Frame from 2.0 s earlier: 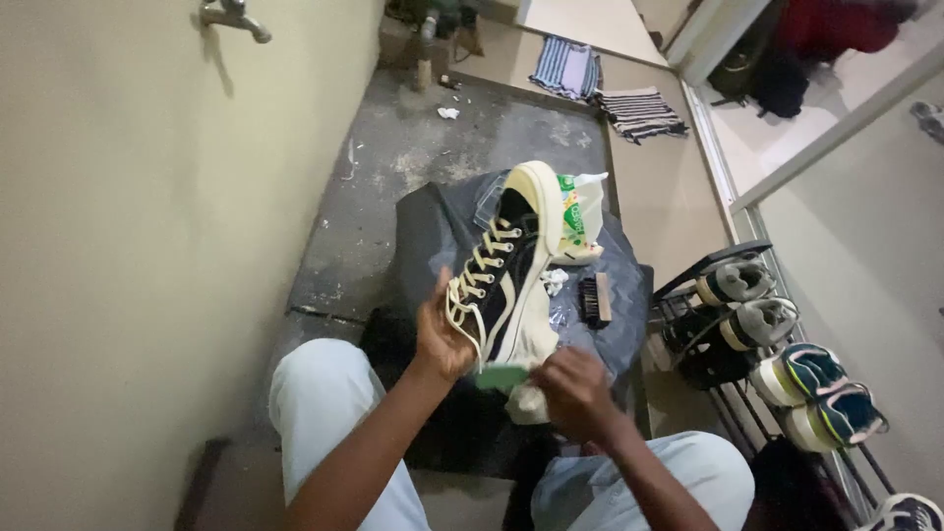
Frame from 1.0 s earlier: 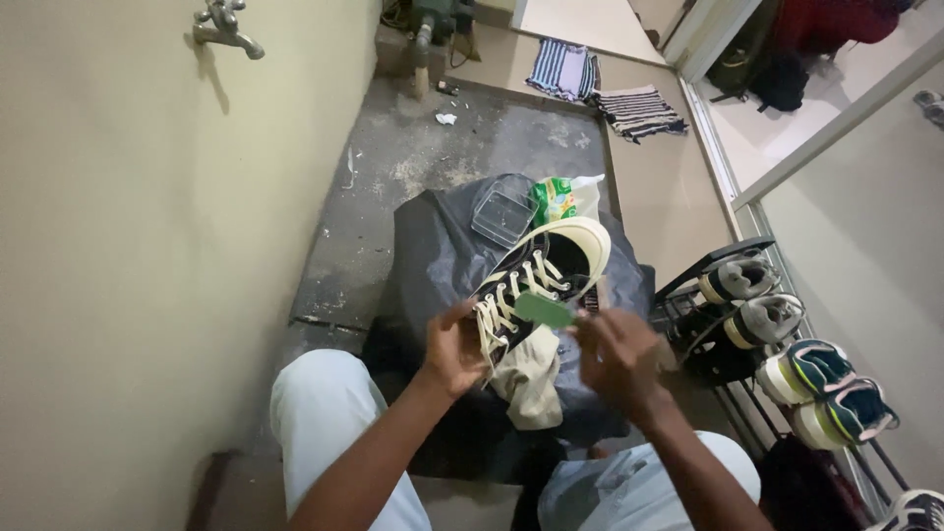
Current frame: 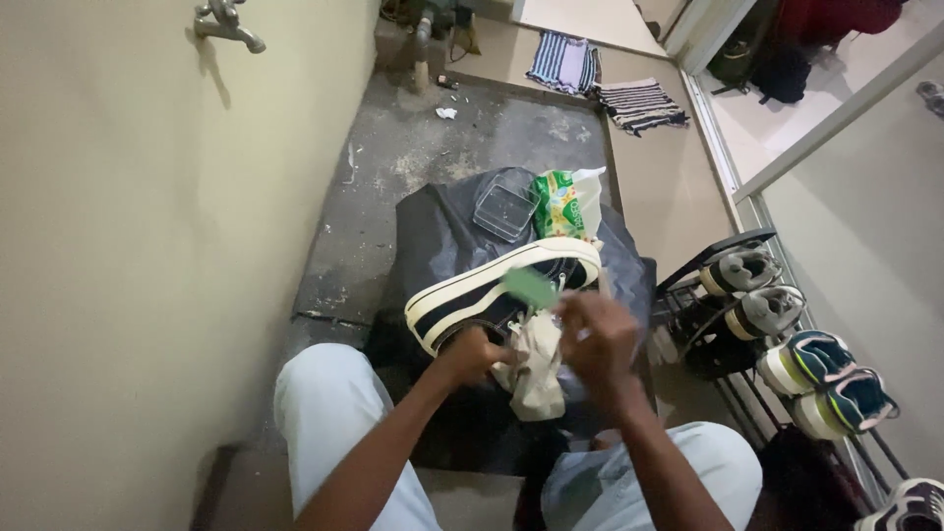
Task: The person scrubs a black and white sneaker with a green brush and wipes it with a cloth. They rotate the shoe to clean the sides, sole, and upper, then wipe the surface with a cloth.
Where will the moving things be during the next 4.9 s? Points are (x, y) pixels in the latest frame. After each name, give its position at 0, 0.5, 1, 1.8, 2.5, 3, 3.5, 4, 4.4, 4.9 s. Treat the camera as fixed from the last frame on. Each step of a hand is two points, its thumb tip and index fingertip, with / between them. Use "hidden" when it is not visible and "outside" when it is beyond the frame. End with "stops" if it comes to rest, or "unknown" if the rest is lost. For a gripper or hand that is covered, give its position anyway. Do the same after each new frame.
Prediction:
black and white sneaker: (496, 292) (501, 305) (490, 311) (484, 311) (522, 287) (544, 289) (536, 296) (545, 312) stops
green brush: (543, 295) (504, 332) (511, 325) (622, 320) (625, 358) (628, 321) (533, 198) (519, 202) (518, 207) (529, 204)
left hand: (516, 372)/(511, 363) (518, 357)/(529, 363) (508, 366)/(521, 365) (472, 365)/(490, 355) (485, 335)/(502, 315) (568, 305)/(550, 307) (523, 295)/(531, 315) (539, 334)/(508, 348) (536, 330)/(509, 345) (536, 326)/(516, 336)
right hand: (558, 304)/(558, 313) (522, 338)/(523, 343) (524, 341)/(528, 348) (631, 335)/(633, 345) (634, 374)/(631, 381) (637, 338)/(638, 332) (541, 220)/(544, 208) (527, 218)/(530, 190) (526, 219)/(529, 198) (533, 217)/(532, 206)

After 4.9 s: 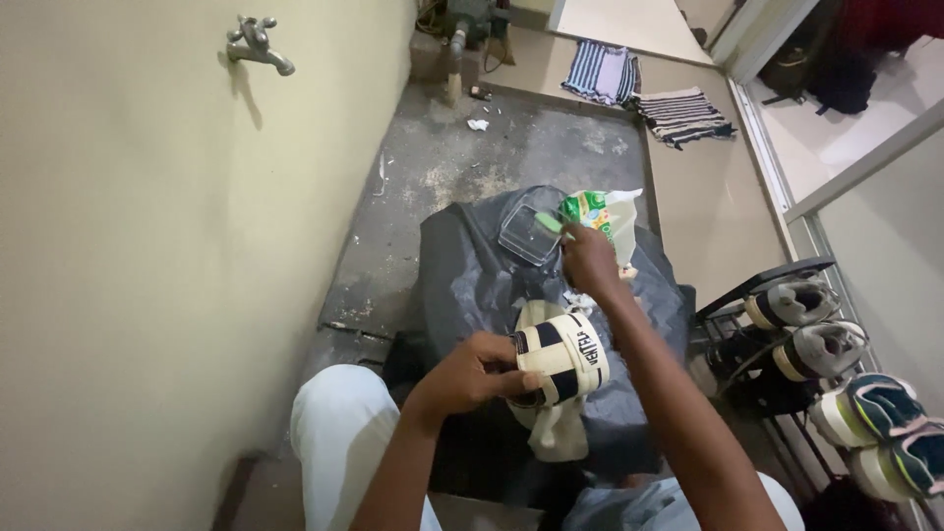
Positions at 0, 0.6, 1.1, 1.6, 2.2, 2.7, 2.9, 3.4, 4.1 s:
black and white sneaker: (558, 363) (562, 349) (577, 356) (583, 355) (583, 355) (574, 349) (571, 343) (562, 344) (546, 340)
green brush: (555, 227) (615, 240) (641, 385) (646, 389) (681, 378) (631, 407) (602, 415) (616, 392) (599, 368)
left hand: (551, 383)/(528, 392) (547, 364)/(542, 365) (589, 413)/(569, 385) (597, 416)/(575, 387) (588, 406)/(578, 370) (573, 390)/(575, 342) (571, 384)/(570, 339) (559, 377)/(561, 342) (544, 364)/(541, 319)
right hand: (558, 241)/(558, 230) (626, 261)/(628, 239) (665, 424)/(666, 395) (673, 428)/(666, 401) (694, 413)/(702, 389) (635, 439)/(638, 411) (605, 447)/(610, 418) (612, 419)/(618, 402) (601, 393)/(605, 390)

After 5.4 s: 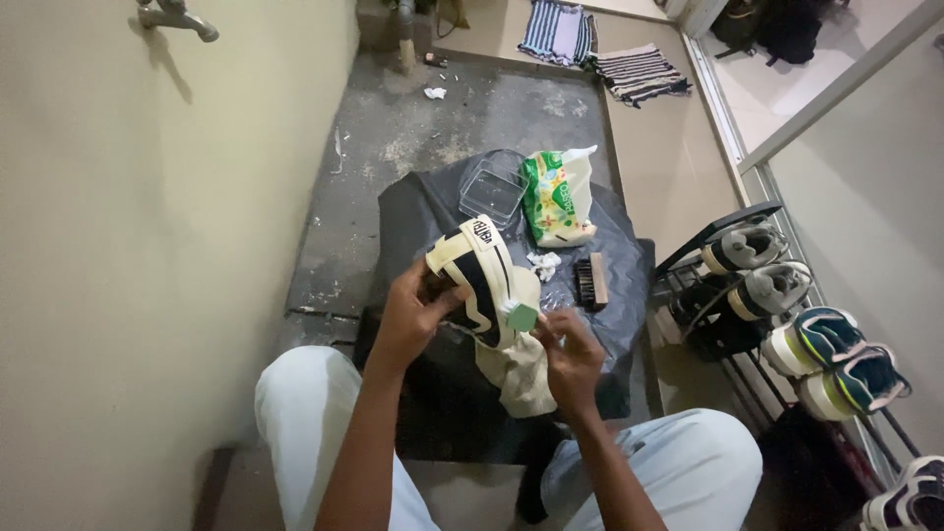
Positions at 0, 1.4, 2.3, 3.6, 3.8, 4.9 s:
black and white sneaker: (475, 280) (465, 280) (454, 266) (478, 300) (479, 304) (497, 292)
green brush: (529, 320) (532, 347) (583, 324) (583, 345) stops
beige cloth: (519, 369) (519, 369) (519, 369) (563, 302) (531, 279) (551, 253)
left hand: (474, 288)/(463, 260) (462, 278)/(454, 250) (440, 244)/(446, 256) (481, 269)/(481, 287) (485, 278)/(483, 290) (507, 273)/(504, 280)
right hand: (533, 325)/(539, 336) (544, 344)/(546, 352) (586, 351)/(596, 338) (614, 290)/(615, 283) (527, 274)/(546, 256) (536, 278)/(536, 271)

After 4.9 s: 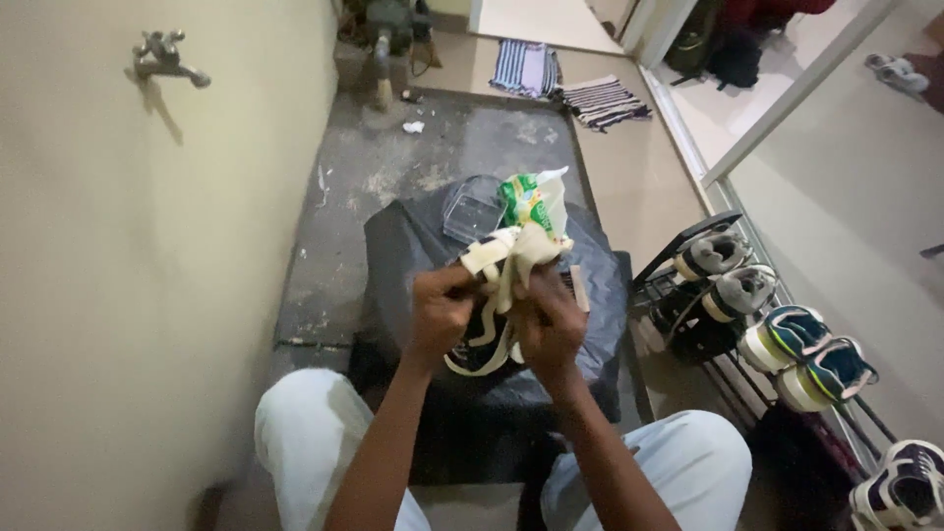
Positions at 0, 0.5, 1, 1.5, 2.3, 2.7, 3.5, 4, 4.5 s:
black and white sneaker: (484, 302) (451, 287) (479, 295) (480, 303) (475, 292) (471, 296) (469, 296) (463, 293) (454, 291)
beige cloth: (529, 260) (514, 250) (522, 267) (526, 285) (498, 347) (499, 354) stops
left hand: (492, 285)/(490, 291) (464, 254)/(466, 275) (481, 276)/(480, 303) (489, 267)/(492, 298) (474, 254)/(461, 310) (459, 274)/(446, 303) (454, 271)/(443, 301) (449, 268)/(449, 288) (434, 264)/(441, 252)
right hand: (519, 288)/(519, 281) (510, 269)/(525, 233) (513, 275)/(519, 259) (499, 303)/(508, 300) (480, 372)/(479, 362) (481, 391)/(477, 390) (484, 398)/(475, 395) (477, 400)/(471, 393) (481, 402)/(472, 402)

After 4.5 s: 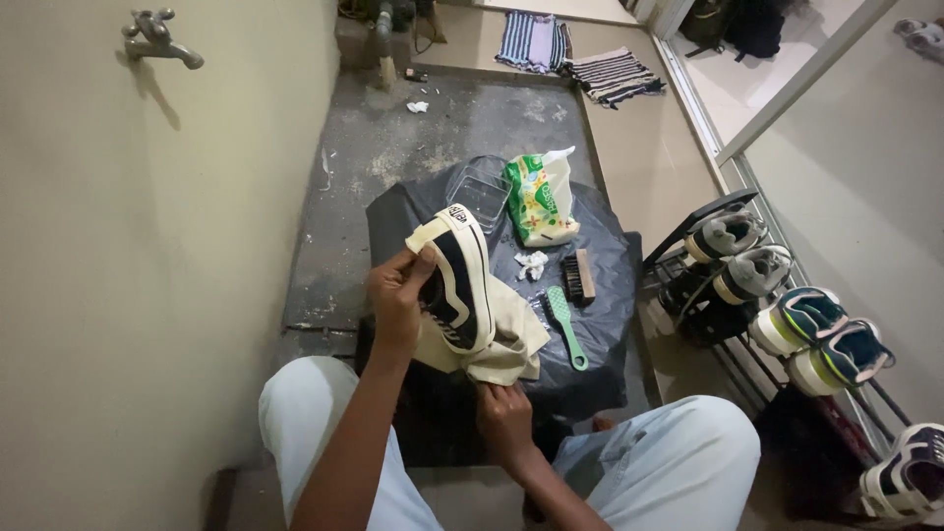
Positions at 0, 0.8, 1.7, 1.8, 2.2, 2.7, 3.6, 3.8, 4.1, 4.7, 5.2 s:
black and white sneaker: (454, 279) (451, 282) (487, 277) (484, 290) (480, 332) (479, 324) (487, 327) (484, 324) (485, 316) (487, 319) (480, 323)
beige cloth: (497, 342) (495, 339) (490, 342) (500, 346) (534, 334) (541, 334) (538, 331) (539, 326) (541, 326) (545, 328) (568, 320)
left hand: (433, 251)/(441, 238) (421, 247)/(439, 246) (491, 276)/(498, 264) (492, 299)/(499, 290) (488, 384)/(482, 384) (467, 400)/(471, 389) (515, 344)/(518, 336) (496, 352)/(482, 342) (487, 351)/(480, 341) (491, 312)/(491, 305) (508, 331)/(498, 333)
right hand: (487, 388)/(478, 388) (484, 384)/(473, 369) (556, 364)/(547, 352) (575, 364)/(565, 350) (611, 363)/(607, 349) (608, 369)/(595, 359) (609, 356)/(600, 344) (613, 341)/(606, 328) (606, 341)/(597, 326) (610, 342)/(599, 326) (613, 287)/(608, 276)

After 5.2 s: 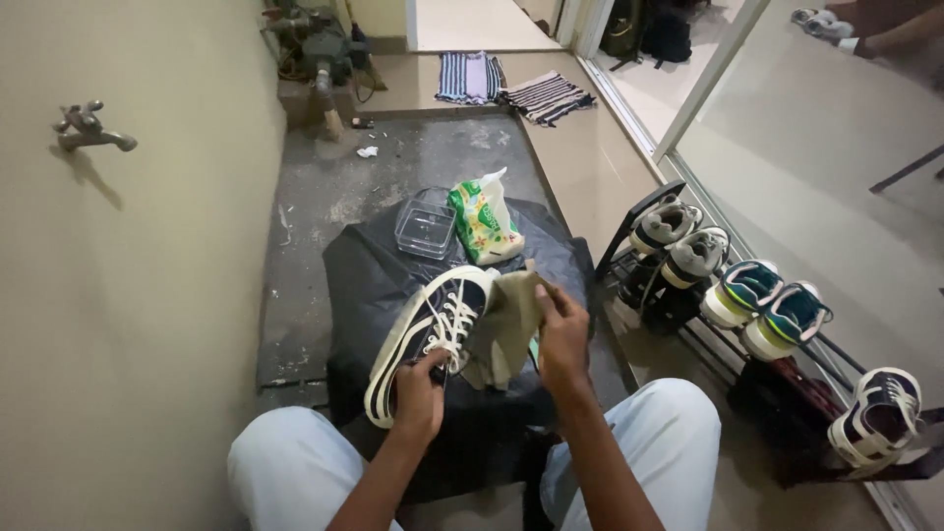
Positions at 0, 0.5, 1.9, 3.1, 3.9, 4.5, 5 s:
black and white sneaker: (428, 342) (424, 344) (408, 354) (433, 317) (426, 305) (412, 331) (407, 341)
beige cloth: (504, 324) (481, 299) (480, 321) (476, 334) (472, 342) (469, 345) (461, 350)
left hand: (454, 345)/(448, 349) (437, 363)/(441, 350) (420, 380)/(409, 376) (422, 348)/(412, 343) (414, 338)/(414, 314) (407, 330)/(407, 326) (426, 345)/(424, 360)
right hand: (537, 287)/(534, 278) (481, 306)/(467, 281) (486, 320)/(475, 301) (491, 314)/(488, 302) (456, 386)/(453, 403) (498, 350)/(500, 338) (482, 338)/(468, 302)

